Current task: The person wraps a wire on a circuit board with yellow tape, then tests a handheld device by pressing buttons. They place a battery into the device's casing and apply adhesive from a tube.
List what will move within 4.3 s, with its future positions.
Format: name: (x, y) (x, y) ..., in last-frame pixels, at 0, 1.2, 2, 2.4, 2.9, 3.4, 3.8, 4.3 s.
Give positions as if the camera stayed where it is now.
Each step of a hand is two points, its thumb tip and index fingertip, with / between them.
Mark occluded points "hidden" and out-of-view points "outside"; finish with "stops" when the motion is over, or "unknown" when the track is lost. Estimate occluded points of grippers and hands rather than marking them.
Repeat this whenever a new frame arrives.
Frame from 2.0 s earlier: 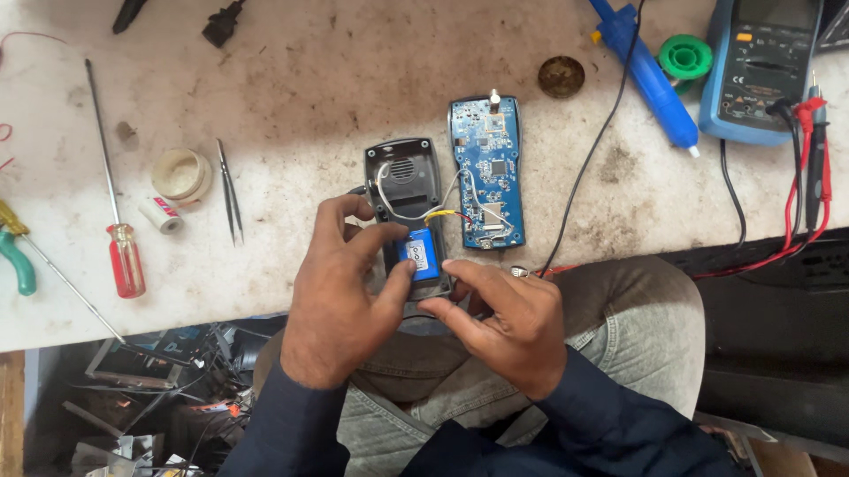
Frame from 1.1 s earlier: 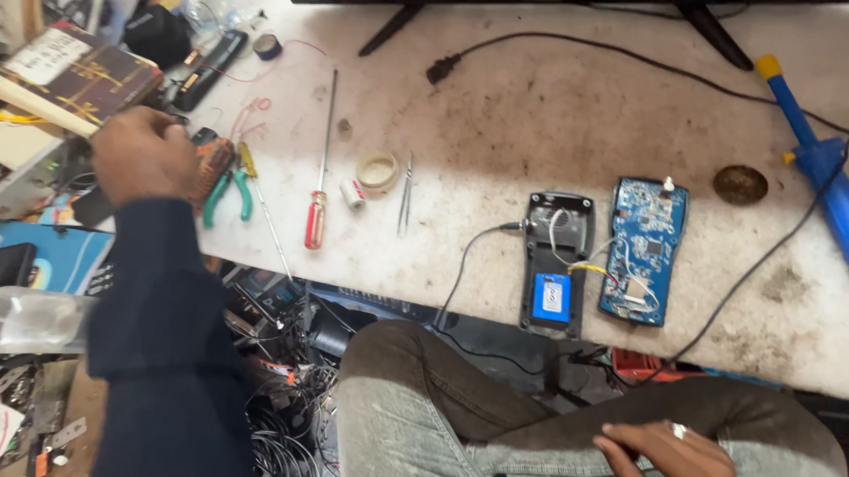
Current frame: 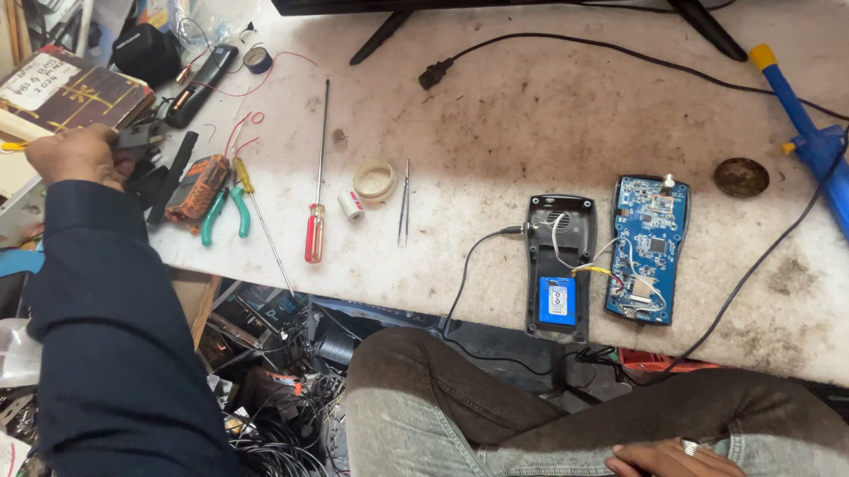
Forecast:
black foam pad with yellow patch: (135, 140) (530, 303) (534, 292) (523, 280) stops
left hand: (117, 110)/(95, 107) (506, 323)/(507, 308) (516, 306)/(517, 286) (512, 295)/(506, 281) (516, 318)/(510, 296) (514, 322)/(505, 305) (518, 324)/(512, 305) (504, 326)/(509, 313)
right hand: (611, 460)/(626, 443) (574, 263)/(572, 241) (563, 258)/(567, 250) (556, 260)/(557, 250) (556, 254)/(557, 245) (565, 253)/(569, 246) (558, 250)/(560, 245) (545, 259)/(562, 246)

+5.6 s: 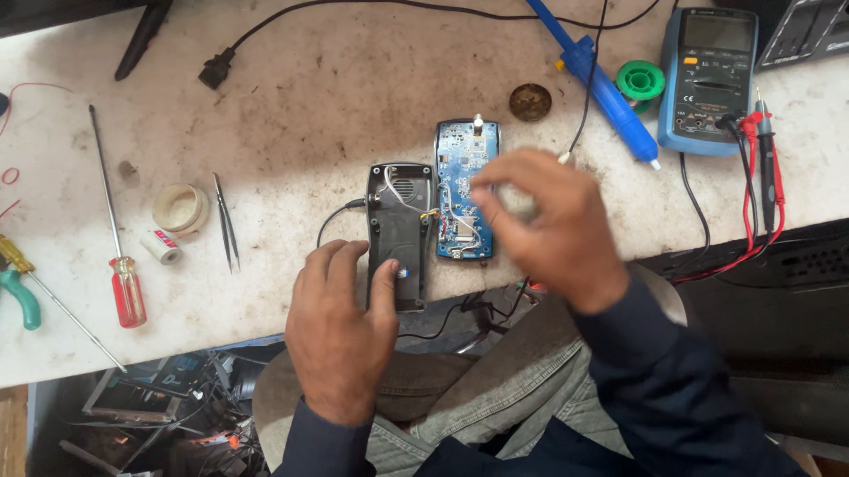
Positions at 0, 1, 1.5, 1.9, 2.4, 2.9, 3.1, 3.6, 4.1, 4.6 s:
black plastic casing half: (399, 235) (396, 236) (378, 217) (374, 226) (383, 229) (384, 224) (391, 223) (382, 226) (380, 230) (384, 210)
casing half with blue circuit board: (466, 189) (466, 189) (453, 180) (443, 185) stops
black foam pad with yellow patch: (398, 254) (401, 258) (380, 240) (379, 244) (387, 248) (390, 243) (395, 241) (387, 249) (386, 249) (391, 223)
black cable with barrel plug: (353, 204) (342, 209) (325, 180) (320, 194) (330, 199) (332, 193) (341, 191) (326, 204) (322, 208) (334, 178)
left hand: (387, 264)/(364, 246) (395, 258)/(366, 250) (376, 237)/(363, 213) (376, 242)/(353, 224) (387, 246)/(361, 226) (390, 244)/(367, 223) (396, 245)/(371, 223) (390, 255)/(361, 228) (387, 254)/(355, 231) (396, 227)/(358, 210)
right hand: (466, 202)/(465, 186) (468, 201)/(501, 186) (452, 185)/(494, 156) (437, 185)/(476, 156) (430, 195)/(441, 190) (417, 178)/(435, 196) (423, 180)/(434, 189) (424, 200)/(437, 189) (439, 178)/(451, 179) (451, 165)/(468, 173)

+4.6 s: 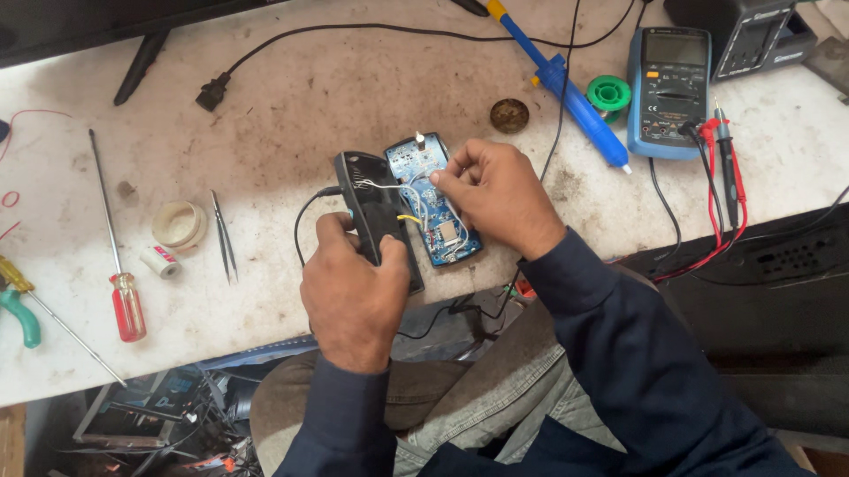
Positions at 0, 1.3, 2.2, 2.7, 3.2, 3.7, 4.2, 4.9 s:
blue battery pack: hidden hidden hidden hidden hidden hidden (407, 247) (421, 230)
black plastic casing half: (377, 221) (372, 202) (396, 198) (427, 186) (446, 206) (450, 205) (379, 198) (362, 220)
casing half with blue circuit board: (432, 199) (420, 204) (440, 230) (442, 227) (451, 227) (455, 217) (442, 224) (454, 218)
black foam pad with yellow patch: (383, 235) (386, 222) hidden hidden hidden hidden (455, 225) (461, 221)
black cable with barrel plug: (328, 192) (336, 178) (374, 166) (406, 159) (435, 177) (441, 161) (329, 132) (312, 183)
left hand: (389, 238)/(351, 223) (394, 232)/(351, 215) (377, 251)/(352, 201) (392, 240)/(380, 194) (418, 262)/(405, 194) (438, 254)/(409, 190) (337, 223)/(343, 199) (323, 249)/(319, 217)
right hand: (440, 177)/(456, 185) (408, 187)/(426, 185) (421, 212)/(430, 157) (418, 213)/(431, 149) (427, 214)/(431, 153) (458, 188)/(406, 186) (446, 192)/(399, 202) (453, 187)/(406, 182)

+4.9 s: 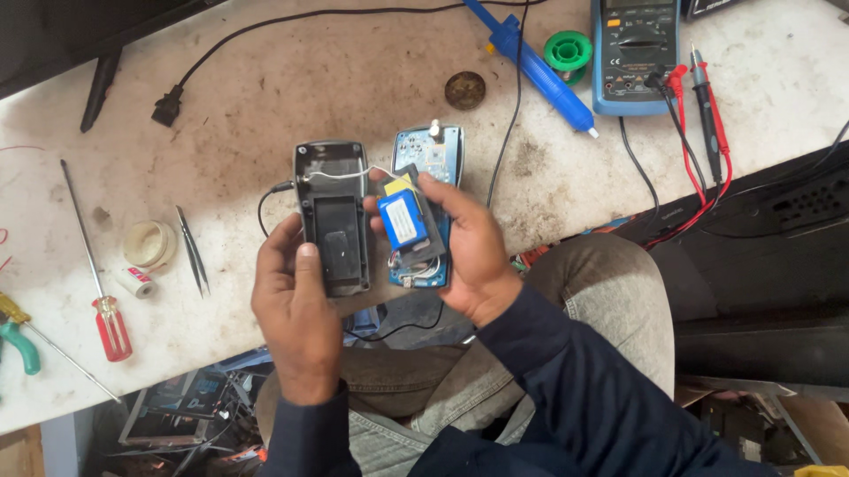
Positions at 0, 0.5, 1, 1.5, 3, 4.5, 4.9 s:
blue battery pack: (403, 219) (386, 214) (365, 236) (360, 258) (361, 257) (355, 258) (347, 262)
casing half with blue circuit board: (424, 205) (405, 187) stops
black foam pad with yellow patch: (415, 212) (386, 215) (386, 215) (389, 216) (291, 276) (251, 270) (251, 270)
black cable with barrel plug: (280, 187) (289, 210) (289, 210) (289, 210) (289, 210) (289, 210) (309, 206)
left hand: (304, 250)/(299, 218) (405, 239)/(365, 207) (379, 258)/(342, 212) (357, 274)/(340, 227) (340, 274)/(334, 261) (355, 264)/(346, 244) (313, 219)/(313, 198)
right hand: (427, 172)/(381, 172) (409, 166)/(401, 157) (414, 180)/(432, 114) (420, 215)/(437, 200) (441, 271)/(432, 239) (396, 306)/(391, 259) (368, 320)/(367, 229)

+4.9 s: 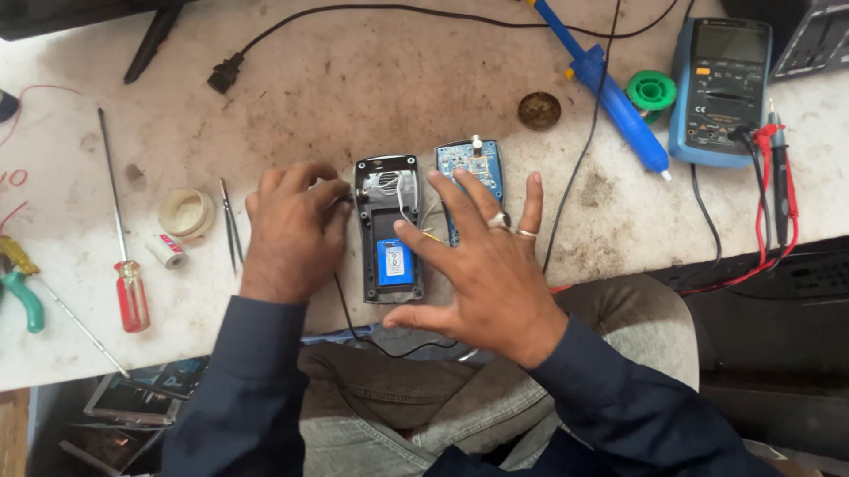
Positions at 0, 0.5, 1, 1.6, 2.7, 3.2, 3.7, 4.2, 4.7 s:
blue battery pack: (394, 262) (394, 262) (394, 262) (394, 262) (394, 262) (394, 262) (394, 262) (380, 254) (309, 259)
black foam pad with yellow patch: (317, 260) (317, 260) (317, 260) (317, 260) (317, 260) (298, 230) (464, 304) (484, 275) (478, 278)
black cable with barrel plug: (346, 197) hidden hidden (324, 194) stops
left hand: (342, 211)/(346, 190) (343, 202)/(346, 196) (371, 242)/(374, 210) (428, 263)/(436, 259) (333, 259)/(341, 234) (322, 248)/(271, 221) (391, 295)/(400, 266) (398, 250)/(394, 230) (332, 234)/(329, 241)
right hand: (390, 325)/(403, 231) (389, 315)/(403, 240) (446, 316)/(446, 247) (466, 294)/(463, 274) (475, 270)/(466, 255) (444, 276)/(450, 258) (472, 276)/(467, 236) (487, 275)/(488, 227) (488, 274)/(484, 237)

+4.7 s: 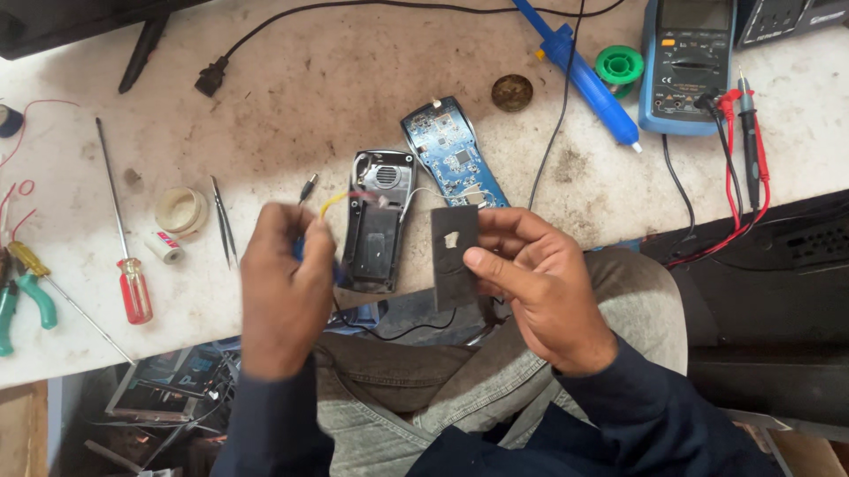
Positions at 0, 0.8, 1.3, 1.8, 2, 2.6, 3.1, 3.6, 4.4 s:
blue battery pack: (302, 252) (378, 335) (384, 309) (366, 254) (335, 241) (275, 245) (322, 248) (364, 251) (383, 233)
black foam pad with yellow patch: (456, 257) (433, 287) (426, 288) (393, 248) (359, 237) (299, 238) (383, 234) (380, 244) (386, 246)
left hand: (323, 226)/(322, 234) (380, 289)/(387, 302) (394, 287)/(409, 277) (380, 269)/(363, 228) (349, 253)/(327, 222) (293, 263)/(267, 233) (379, 245)/(365, 240) (341, 262)/(342, 242) (379, 284)/(378, 242)
right hand: (476, 257)/(472, 222) (459, 276)/(457, 246) (446, 278)/(445, 248) (426, 261)/(428, 228) (434, 236)/(436, 209) (387, 225)/(390, 202) (449, 121)/(463, 101) (393, 275)/(386, 208) (404, 281)/(396, 205)

